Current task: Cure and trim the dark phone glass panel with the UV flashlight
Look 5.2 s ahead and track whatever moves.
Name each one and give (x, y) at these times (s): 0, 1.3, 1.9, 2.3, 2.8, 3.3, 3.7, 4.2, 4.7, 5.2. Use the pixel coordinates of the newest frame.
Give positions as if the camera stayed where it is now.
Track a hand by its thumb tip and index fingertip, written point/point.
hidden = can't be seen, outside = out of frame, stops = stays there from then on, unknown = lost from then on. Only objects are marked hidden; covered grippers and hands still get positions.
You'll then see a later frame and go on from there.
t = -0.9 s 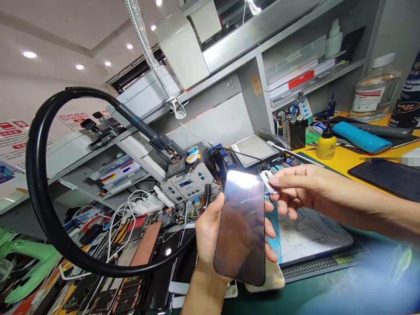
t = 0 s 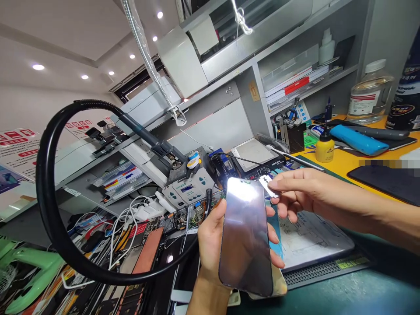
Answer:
double-edged razor blade: (268, 186) (275, 184) (277, 185) (277, 183) (276, 183) (277, 183) (277, 184) (274, 181) (271, 181) (269, 181)
left hand: (227, 200)/(273, 216) (223, 204)/(262, 206) (221, 207)/(265, 208) (224, 205)/(266, 206) (227, 204)/(269, 207) (227, 205)/(271, 208) (227, 206)/(271, 209) (226, 204)/(268, 205) (226, 201)/(266, 202) (227, 199)/(261, 197)
right hand: (266, 187)/(271, 203) (275, 194)/(287, 206) (278, 193)/(294, 210) (274, 191)/(288, 207) (274, 191)/(289, 207) (274, 192)/(290, 206) (273, 191)/(290, 206) (271, 189)/(287, 204) (270, 189)/(282, 201) (269, 185)/(277, 200)

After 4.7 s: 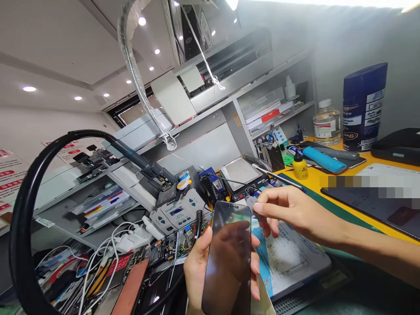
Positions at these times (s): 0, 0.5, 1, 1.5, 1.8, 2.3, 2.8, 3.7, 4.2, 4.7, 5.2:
dark phone glass panel: (228, 260) (227, 256) (218, 252) (194, 237) (194, 235) (191, 233) (190, 235) (192, 234) stops
double-edged razor blade: (251, 203) (249, 203) (240, 202) (210, 195) (208, 195) (201, 198) (201, 200) (205, 200) (206, 202) stops
left hand: (212, 225)/(248, 223) (213, 222)/(244, 219) (206, 220)/(234, 216) (179, 217)/(206, 210) (179, 217)/(204, 207) (175, 218)/(199, 206) (175, 217)/(198, 207) (175, 219)/(202, 206) (176, 218)/(199, 205) (174, 217)/(196, 200) (175, 217)/(198, 204)
right hand: (250, 211)/(262, 222) (248, 208)/(258, 221) (250, 205)/(256, 215) (248, 222)/(254, 221) (247, 230)/(250, 225) (239, 234)/(237, 227) (236, 235)/(240, 232) (241, 230)/(238, 227) (241, 223)/(238, 220) stops

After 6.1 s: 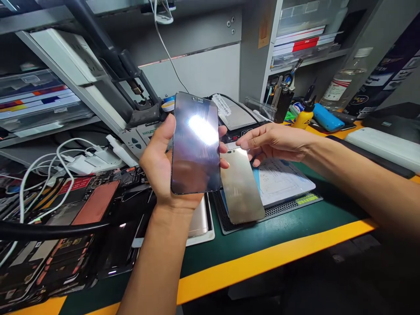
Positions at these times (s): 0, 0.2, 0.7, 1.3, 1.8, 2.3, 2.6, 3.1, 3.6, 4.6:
dark phone glass panel: (196, 144) (196, 145) (213, 111) (221, 137) (218, 131) (211, 132) (155, 111) hidden hidden (252, 57)
double-edged razor blade: (222, 105) (221, 104) (211, 105) (203, 106) (186, 83) (171, 84) hidden hidden hidden outside
left hand: (175, 113)/(213, 112) (175, 115)/(212, 113) (213, 122)/(220, 125) (229, 145)/(205, 120) (236, 141)/(187, 103) (232, 141)/(170, 100) (189, 119)/(108, 80) unknown
right hand: (243, 150)/(239, 147) (242, 151)/(238, 147) (239, 153)/(237, 153) (241, 154)/(238, 154) (242, 154)/(239, 155) (238, 153)/(236, 155) (238, 153)/(236, 153) (236, 158)/(235, 156) (229, 147)/(221, 138) (281, 111)/(226, 122)

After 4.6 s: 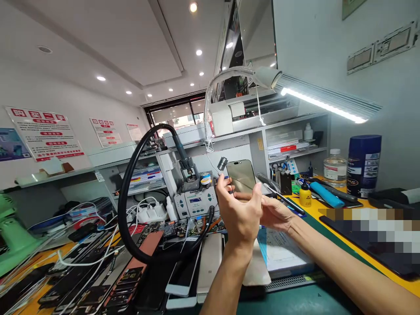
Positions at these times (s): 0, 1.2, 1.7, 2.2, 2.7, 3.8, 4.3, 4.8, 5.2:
dark phone glass panel: (241, 178) (233, 200) (226, 204) (208, 198) (208, 199) (236, 191) (240, 196) (236, 213) (229, 223)
double-edged razor blade: (222, 164) (202, 178) (197, 184) (184, 175) (187, 175) hidden (257, 178) (249, 185) (242, 192)
left hand: (257, 185)/(225, 174) (229, 220)/(242, 195) (224, 224)/(240, 196) (196, 212)/(219, 192) (197, 211)/(221, 196) (244, 203)/(233, 192) (252, 211)/(230, 190) (235, 197)/(226, 192) (215, 189)/(235, 193)
right hand: (257, 199)/(236, 199) (254, 201)/(227, 218) (241, 199)/(224, 223) (245, 208)/(227, 232) (240, 212)/(227, 231) (249, 193)/(249, 185) (249, 193)/(248, 192) (241, 205)/(244, 215) (236, 214)/(241, 226)

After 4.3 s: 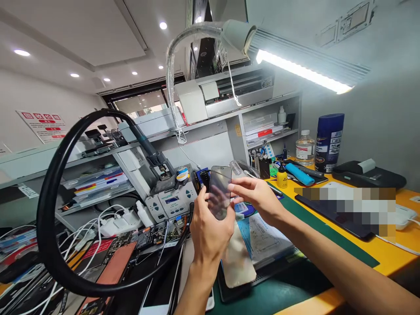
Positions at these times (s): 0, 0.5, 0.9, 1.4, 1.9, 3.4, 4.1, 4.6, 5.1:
dark phone glass panel: (219, 191) (215, 212) (207, 227) (211, 223) (221, 225) (221, 224) (220, 224) (219, 223) (222, 219)
double-edged razor blade: (236, 168) (228, 178) (220, 187) (221, 182) (238, 188) (239, 193) (238, 190) (237, 192) (236, 195)
left hand: (232, 205)/(208, 185) (212, 194)/(204, 188) (188, 189)/(213, 189) (195, 191)/(218, 188) (205, 195)/(234, 194) (206, 197)/(235, 198) (206, 195)/(241, 218) (204, 198)/(237, 204) (201, 199)/(234, 201)
right hand: (228, 187)/(228, 185) (220, 203)/(225, 212) (213, 216)/(221, 227) (222, 195)/(231, 213) (233, 189)/(239, 198) (236, 190)/(243, 206) (237, 192)/(246, 208) (236, 195)/(240, 207) (238, 194)/(241, 211)

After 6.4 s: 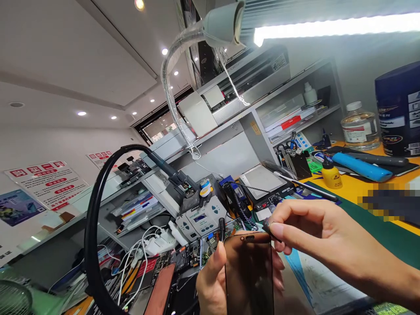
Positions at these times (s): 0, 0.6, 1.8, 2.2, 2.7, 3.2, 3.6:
dark phone glass panel: (252, 276) (252, 274) (259, 254) (256, 250) (244, 243) (246, 244) (247, 244)
double-edged razor blade: (268, 227) (263, 211) (267, 203) (266, 202) (256, 199) (260, 199) (261, 200)
right hand: (266, 234)/(277, 242) (260, 218)/(274, 232) (261, 206)/(269, 218) (262, 205)/(267, 216) (262, 205)/(262, 212) stops

